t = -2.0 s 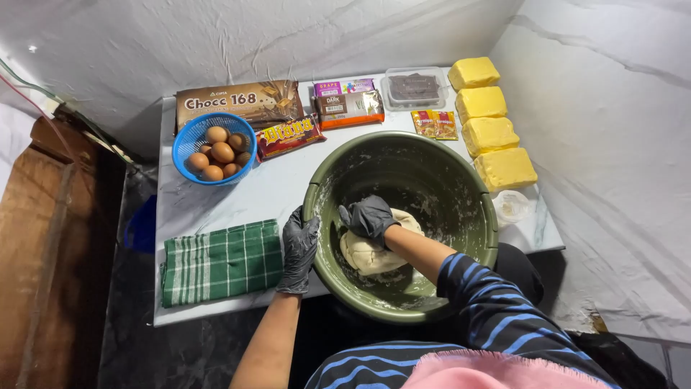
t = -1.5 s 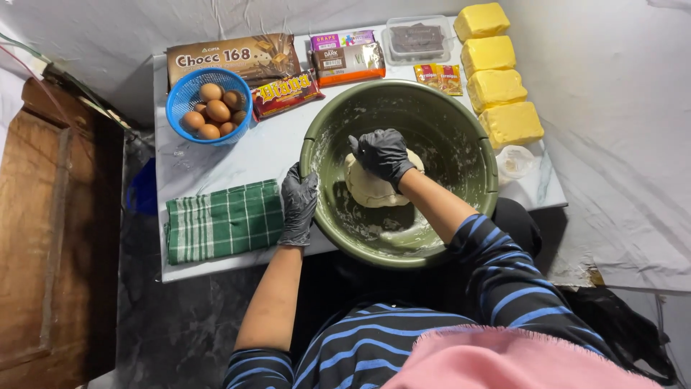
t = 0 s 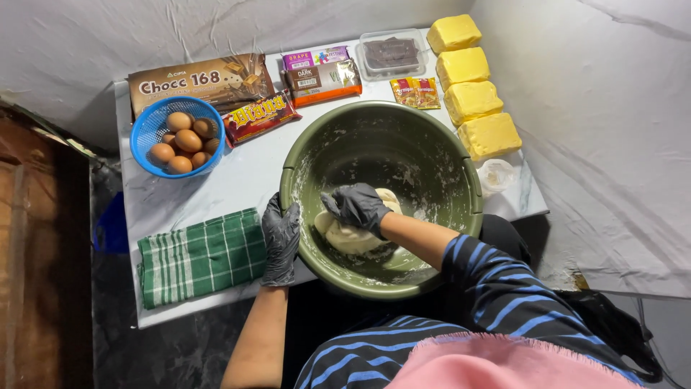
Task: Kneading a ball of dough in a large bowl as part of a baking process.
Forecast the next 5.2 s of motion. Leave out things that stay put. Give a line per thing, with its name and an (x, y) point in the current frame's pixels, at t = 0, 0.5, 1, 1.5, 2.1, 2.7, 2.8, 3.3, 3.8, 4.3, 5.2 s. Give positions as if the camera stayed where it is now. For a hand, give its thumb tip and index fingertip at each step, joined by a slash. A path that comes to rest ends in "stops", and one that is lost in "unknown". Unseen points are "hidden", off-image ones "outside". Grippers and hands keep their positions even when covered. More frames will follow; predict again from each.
pale dough: (358, 224) (358, 225) (363, 223) (402, 234) (404, 236) (394, 201) (393, 201) (388, 203) (368, 212) (366, 218) (377, 225)
large green mixing bowl: (380, 199) (378, 194) (375, 201) (377, 207) (378, 211) (372, 207) (369, 205) (370, 204) (369, 202) (370, 202) (363, 212)
left hand: (305, 199)/(295, 197) (291, 189)/(282, 179) (353, 237)/(336, 186) (425, 244)/(416, 212) (427, 219)/(412, 216) (394, 160)/(381, 172) (389, 161)/(379, 171) (444, 222)/(443, 207) (372, 215)/(368, 205) (387, 241)/(395, 196) (383, 242)/(361, 204)
right hand: (338, 214)/(346, 208) (388, 155)/(396, 162) (447, 147)/(453, 140) (438, 149)/(450, 144) (438, 146)/(447, 145) (441, 142)/(448, 141) (444, 146)/(454, 141) (446, 147)/(455, 138) (443, 149)/(452, 138) (448, 149)/(454, 138) (435, 152)/(439, 141)

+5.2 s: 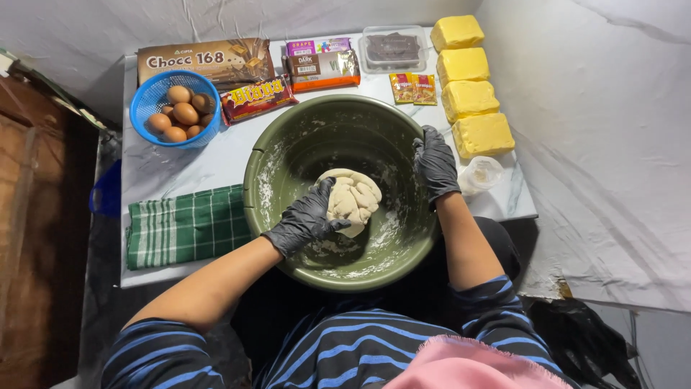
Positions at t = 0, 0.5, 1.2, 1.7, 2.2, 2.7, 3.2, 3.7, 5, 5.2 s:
pale dough: (349, 201) (347, 206) (360, 191) (364, 182) (366, 203) (356, 207) (333, 203) (332, 191) (346, 183) (345, 185)
left hand: (354, 219)/(337, 181) (374, 219)/(378, 186) (380, 163)/(369, 169) (375, 133)/(368, 147) (381, 172)/(368, 187) (353, 185)/(346, 182) (345, 206)/(345, 180) (335, 189)/(338, 150) (345, 148)/(329, 160) (343, 151)/(322, 153)
right hand: (417, 139)/(423, 129) (418, 138)/(422, 129) (421, 144)/(427, 131) (423, 139)/(430, 128) (423, 137)/(429, 130) (423, 137)/(428, 132) (423, 138)/(429, 132) (423, 138)/(429, 132) (421, 147)/(424, 126) (402, 156)/(389, 135)

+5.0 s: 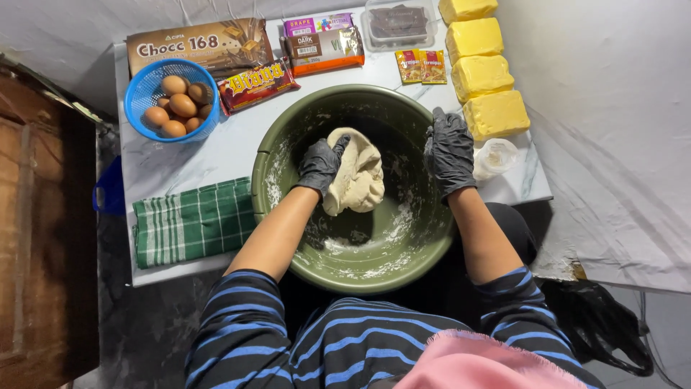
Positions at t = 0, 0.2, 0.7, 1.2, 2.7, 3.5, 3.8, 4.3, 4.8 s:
pale dough: (353, 172) (353, 174) (352, 188) (351, 198) (350, 190) (347, 188) (354, 188) (366, 185) (359, 178)
left hand: (351, 136)/(334, 149) (350, 140)/(327, 142) (345, 173)/(329, 157) (337, 165)/(334, 176) (336, 167)/(331, 161) (350, 167)/(336, 167) (355, 168)/(336, 162) (377, 170)/(352, 156) (370, 156)/(345, 153)
right hand: (433, 133)/(435, 110) (413, 144)/(399, 122) (328, 147)/(330, 140) (339, 148)/(347, 161) (339, 158)/(347, 154) (344, 134)/(350, 150) (347, 139)/(352, 146) (381, 155)/(400, 147) (372, 168)/(391, 157)

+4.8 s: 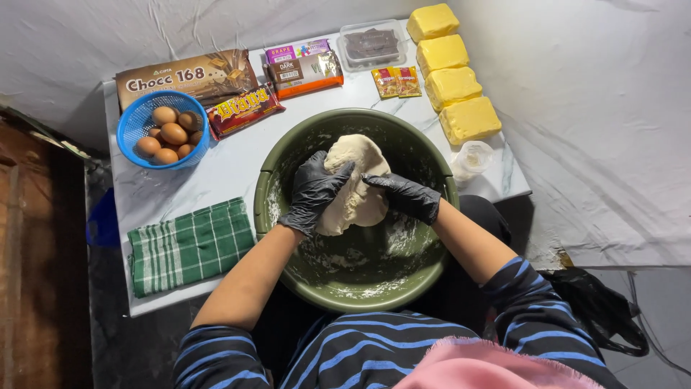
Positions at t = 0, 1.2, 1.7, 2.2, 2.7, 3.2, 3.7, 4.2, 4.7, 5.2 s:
pale dough: (352, 185) (349, 183) (353, 186) (357, 187) (361, 185) (355, 187) (352, 195) (347, 205) (344, 199) (343, 196)
left hand: (360, 163)/(337, 162) (341, 189)/(335, 173) (332, 194)/(332, 173) (323, 195)/(319, 157) (343, 187)/(353, 142) (348, 186)/(344, 181) (347, 191)/(347, 189) (346, 215)/(348, 201) (352, 203)/(351, 165) (357, 206)/(339, 164)
right hand: (363, 174)/(379, 164) (352, 185)/(330, 159) (358, 184)/(350, 157) (379, 184)/(371, 161) (349, 168)/(368, 153) (363, 185)/(367, 150) (365, 175)/(365, 166) (356, 182)/(360, 168) (352, 192)/(359, 161) (351, 191)/(350, 160)

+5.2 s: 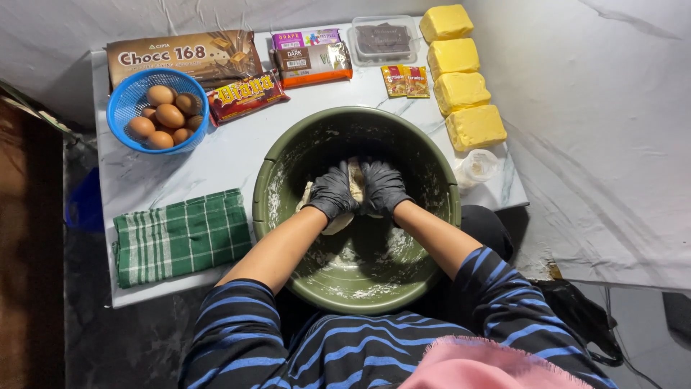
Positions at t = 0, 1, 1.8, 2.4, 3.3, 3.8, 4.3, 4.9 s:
pale dough: (348, 196) (351, 213) (348, 209) (345, 213) (335, 209) (336, 215) (341, 203) (338, 194)
large green mixing bowl: (356, 210) (356, 210) (356, 210) (356, 210) (356, 210) (356, 210) (355, 204) (347, 193)
left hand: (359, 205)/(344, 161) (369, 204)/(356, 191) (349, 195)/(341, 161) (362, 202)/(337, 173) (332, 206)/(325, 197) (326, 213)/(323, 208) (305, 165)/(305, 161) (298, 155)/(299, 155)
right hand: (359, 192)/(360, 159) (363, 191)/(371, 181) (352, 174)/(356, 165) (367, 187)/(370, 176) (352, 187)/(363, 171) (358, 180)/(347, 166) (291, 235)/(284, 217) (291, 194)/(297, 184)

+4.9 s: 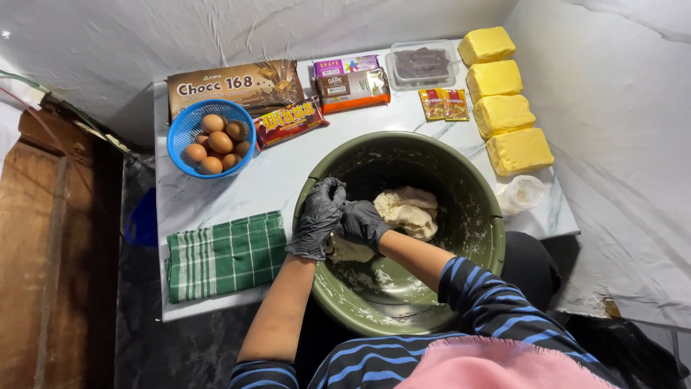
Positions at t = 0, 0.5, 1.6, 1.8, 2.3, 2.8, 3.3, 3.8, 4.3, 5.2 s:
pale dough: (380, 224) (386, 230) (388, 253) (387, 250) (381, 242) (385, 237) (381, 225) (382, 234) (401, 233) (399, 235)
large green mixing bowl: (398, 233) (407, 248) (409, 254) (406, 245) (395, 243) (394, 238) (391, 235) (393, 240) (393, 237) (387, 234)
left hand: (343, 188)/(344, 187) (346, 176)/(341, 176) (363, 191)/(356, 197) (358, 181)/(352, 194) (342, 170)/(343, 170) (347, 164)/(341, 167) (340, 176)/(336, 182) (343, 158)/(340, 168) (341, 160)/(339, 169) (342, 164)/(344, 174)
right hand: (334, 223)/(340, 213) (341, 221)/(351, 213) (373, 264)/(393, 275) (373, 268)/(385, 262) (336, 253)/(337, 223) (337, 288)/(339, 264) (334, 209)/(345, 217) (357, 235)/(344, 223) (425, 259)/(429, 250) (367, 264)/(370, 249)

